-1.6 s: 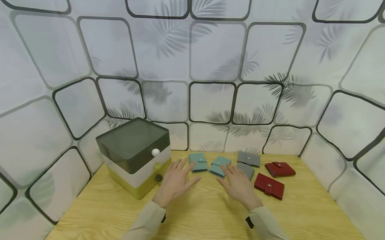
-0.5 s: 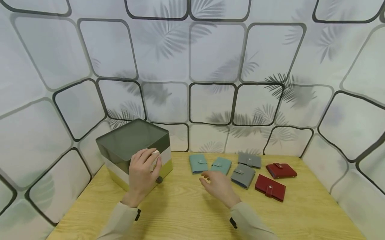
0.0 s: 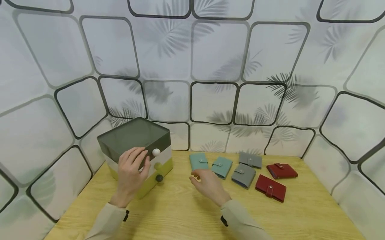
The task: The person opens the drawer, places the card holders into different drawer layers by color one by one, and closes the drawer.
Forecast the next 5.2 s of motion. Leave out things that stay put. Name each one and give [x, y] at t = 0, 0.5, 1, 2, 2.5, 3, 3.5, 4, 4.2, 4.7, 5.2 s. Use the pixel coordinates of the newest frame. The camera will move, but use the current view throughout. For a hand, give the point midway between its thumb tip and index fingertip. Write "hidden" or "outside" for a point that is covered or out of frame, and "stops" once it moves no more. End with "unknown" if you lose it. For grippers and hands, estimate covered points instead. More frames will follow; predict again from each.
dark green drawer with white knob: [153, 150] [153, 150] [153, 150] [151, 152] [154, 154] [159, 158] [162, 159] stops
left hand: [148, 154] [136, 154] [133, 155] [129, 157] stops
right hand: [190, 176] [180, 177] [173, 170] [154, 154] [160, 156] [170, 162] [177, 166] [180, 168] [180, 168] [189, 160] [197, 162]

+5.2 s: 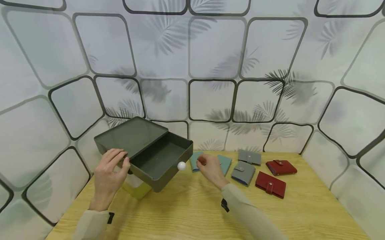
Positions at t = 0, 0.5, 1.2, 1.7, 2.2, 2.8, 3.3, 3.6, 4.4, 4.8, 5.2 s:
teal card holder: [196, 161] [196, 161] [195, 159] [194, 160] [193, 161] [195, 160] [199, 157] [202, 156] [204, 142] [203, 137] [194, 135]
right hand: [196, 161] [196, 162] [194, 168] [194, 166] [195, 164] [197, 163] [201, 161] [203, 160] [208, 147] [207, 142] [199, 140]

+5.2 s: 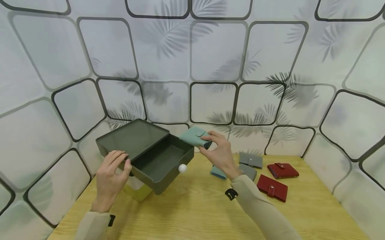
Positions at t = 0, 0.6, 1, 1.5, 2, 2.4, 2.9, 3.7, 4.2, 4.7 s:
teal card holder: [196, 137] [177, 143] [165, 149] [154, 161] [148, 165] [152, 168] stops
right hand: [201, 142] [183, 146] [171, 152] [157, 161] [150, 165] [165, 157] [180, 154] [195, 156] [210, 162] [221, 171]

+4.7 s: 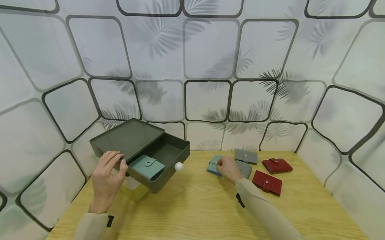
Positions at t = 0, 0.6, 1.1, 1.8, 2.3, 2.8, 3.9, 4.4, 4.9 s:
teal card holder: [214, 165] [213, 163] [212, 162] [209, 164] [209, 164] [208, 162] [203, 139] [191, 132] [174, 140]
right hand: [217, 169] [215, 170] [210, 172] [210, 172] [211, 171] [210, 169] [206, 148] [195, 141] [181, 147]

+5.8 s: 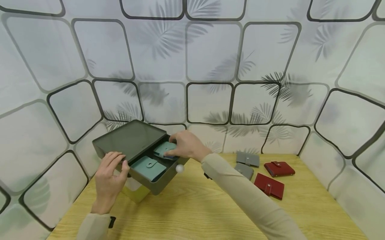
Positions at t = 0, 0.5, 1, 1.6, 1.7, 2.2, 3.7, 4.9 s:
dark green drawer with white knob: [160, 163] [160, 163] [160, 163] [160, 163] [160, 163] [161, 163] [154, 159] [149, 154]
right hand: [168, 148] [171, 146] [176, 148] [177, 156] [177, 157] [176, 167] [162, 162] [157, 156]

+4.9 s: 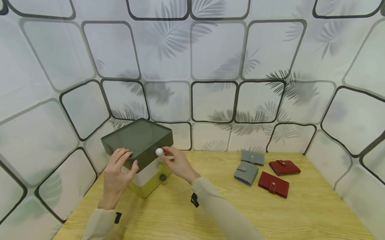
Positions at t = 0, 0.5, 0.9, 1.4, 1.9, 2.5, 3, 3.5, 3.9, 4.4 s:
white drawer with yellow-green knob: [153, 168] [153, 168] [157, 166] [157, 165] [162, 167] [166, 169] [163, 170] [167, 171] stops
right hand: [162, 153] [162, 165] [160, 166] [160, 166] [165, 168] [170, 172] [173, 173] [178, 176] [181, 178] [183, 178]

